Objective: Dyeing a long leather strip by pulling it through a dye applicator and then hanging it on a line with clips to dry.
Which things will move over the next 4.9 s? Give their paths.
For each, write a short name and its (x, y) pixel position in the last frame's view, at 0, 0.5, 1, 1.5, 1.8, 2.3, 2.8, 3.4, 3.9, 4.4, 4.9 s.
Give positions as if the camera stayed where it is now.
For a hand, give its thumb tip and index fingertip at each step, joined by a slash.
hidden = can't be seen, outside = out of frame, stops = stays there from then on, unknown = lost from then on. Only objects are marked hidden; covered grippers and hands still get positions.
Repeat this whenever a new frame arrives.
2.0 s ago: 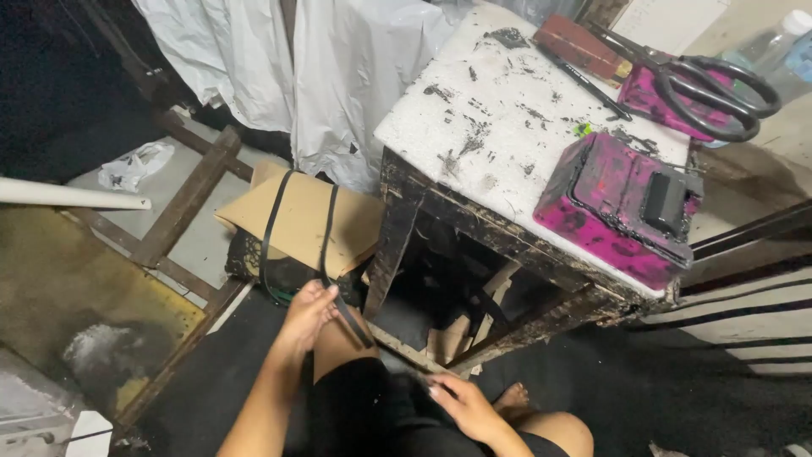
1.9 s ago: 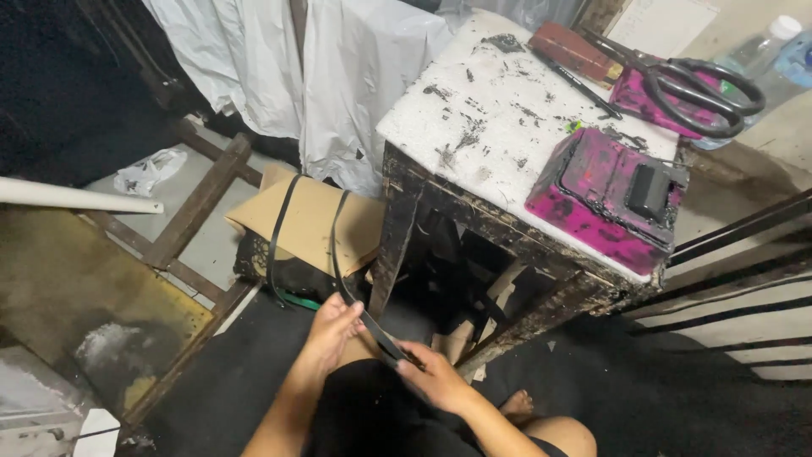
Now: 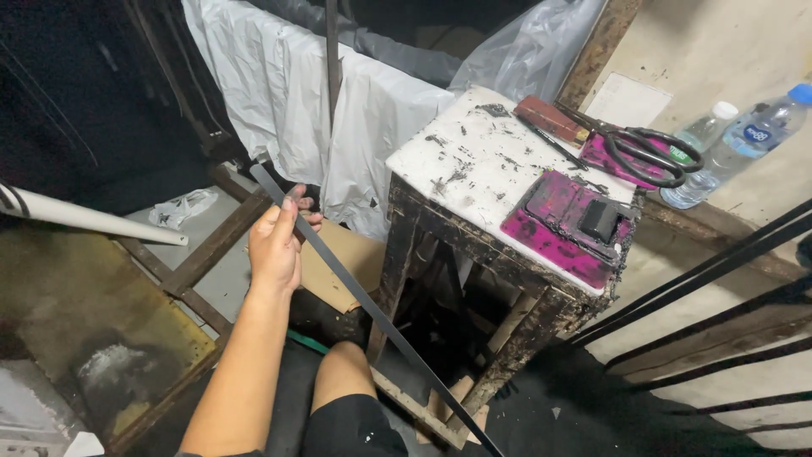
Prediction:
long black leather strip: (374, 311) (356, 316) (332, 366) (453, 390) (504, 318) (471, 231) (507, 155) (560, 104) (559, 114) (531, 122) (510, 118)
left hand: (287, 199)/(302, 194) (256, 199)/(277, 194) (282, 262)/(295, 266) (464, 329)/(484, 307) (492, 327)/(499, 304) (418, 233)/(424, 217) (473, 141)/(478, 129) (529, 66)/(541, 51) (526, 44)/(538, 70) (462, 56)/(458, 77) (458, 110)/(460, 87)

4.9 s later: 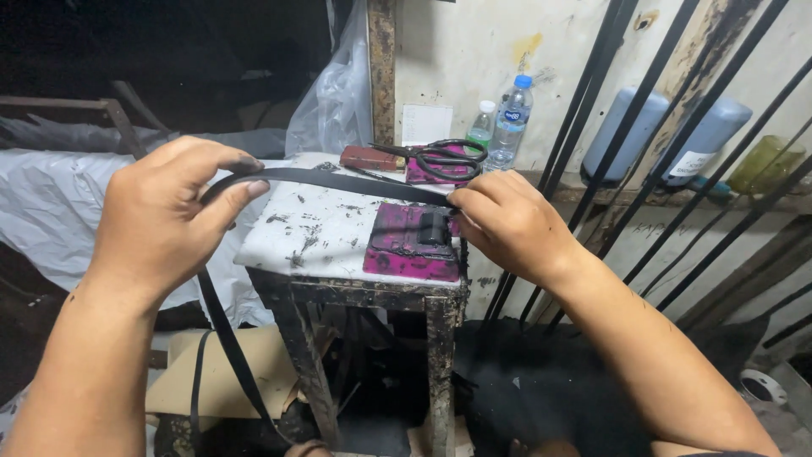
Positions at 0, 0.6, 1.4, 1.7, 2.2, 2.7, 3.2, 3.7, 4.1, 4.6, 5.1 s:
long black leather strip: (311, 176) (334, 184) (346, 175) (343, 181) (300, 188) (293, 204) (301, 225) (342, 224) (395, 222) (423, 221) (438, 223)
left hand: (262, 187)/(253, 168) (285, 183)/(280, 176) (282, 161)/(284, 171) (267, 161)/(269, 170) (226, 178)/(217, 174) (224, 207)/(224, 199) (243, 232)/(250, 220) (316, 227)/(319, 204) (381, 225)/(389, 213) (407, 226)/(414, 216) (412, 226)/(414, 214)
right hand: (462, 206)/(459, 198) (457, 199)/(454, 191) (439, 215)/(437, 206) (439, 213)/(436, 205) (427, 215)/(420, 208) (420, 221)/(408, 213) (421, 223)/(410, 217) (421, 220)/(411, 218) (429, 220)/(418, 217) (463, 218)/(456, 217) (510, 223)/(508, 223)

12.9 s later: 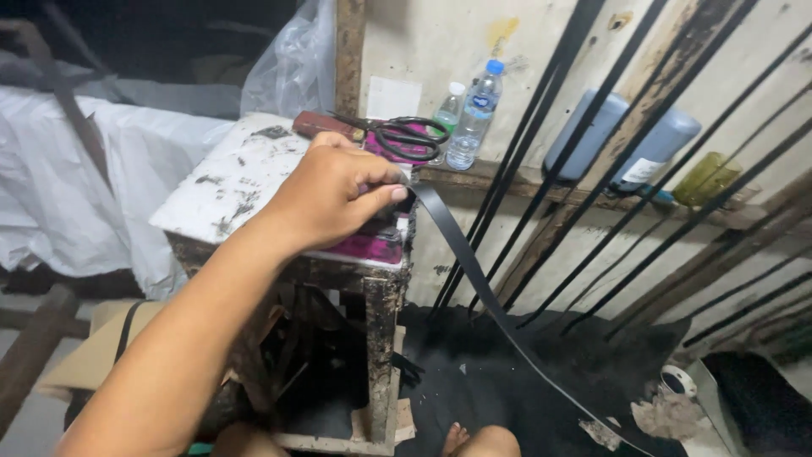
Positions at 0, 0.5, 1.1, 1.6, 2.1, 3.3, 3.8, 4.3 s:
long black leather strip: (492, 305) (532, 402) (626, 403) outside outside hidden hidden hidden
left hand: (399, 194)/(400, 188) (493, 189)/(489, 191) outside/(797, 155) outside outside unknown

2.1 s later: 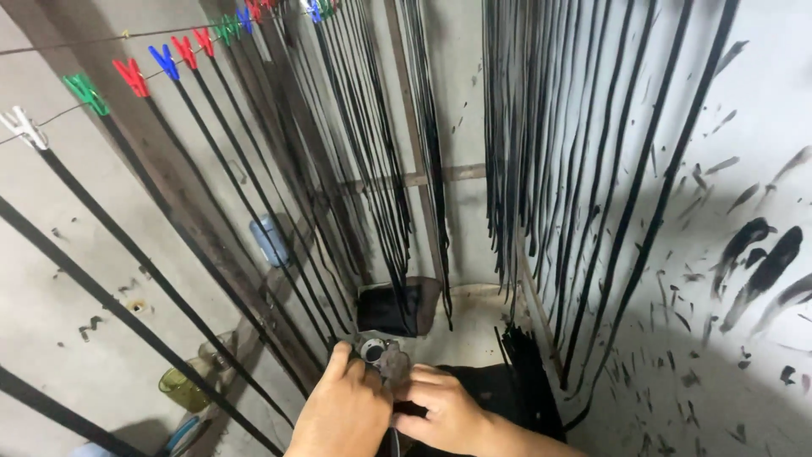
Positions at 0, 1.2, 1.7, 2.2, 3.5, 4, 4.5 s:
long black leather strip: (395, 442) (527, 329) (684, 335) (785, 292) (789, 244) (784, 245) (783, 241)
left hand: (379, 409)/(365, 410) (418, 287)/(421, 265) (706, 132)/(757, 74) outside outside outside outside
right hand: (385, 410)/(385, 399) (577, 254)/(584, 249) (808, 216)/outside outside outside outside outside

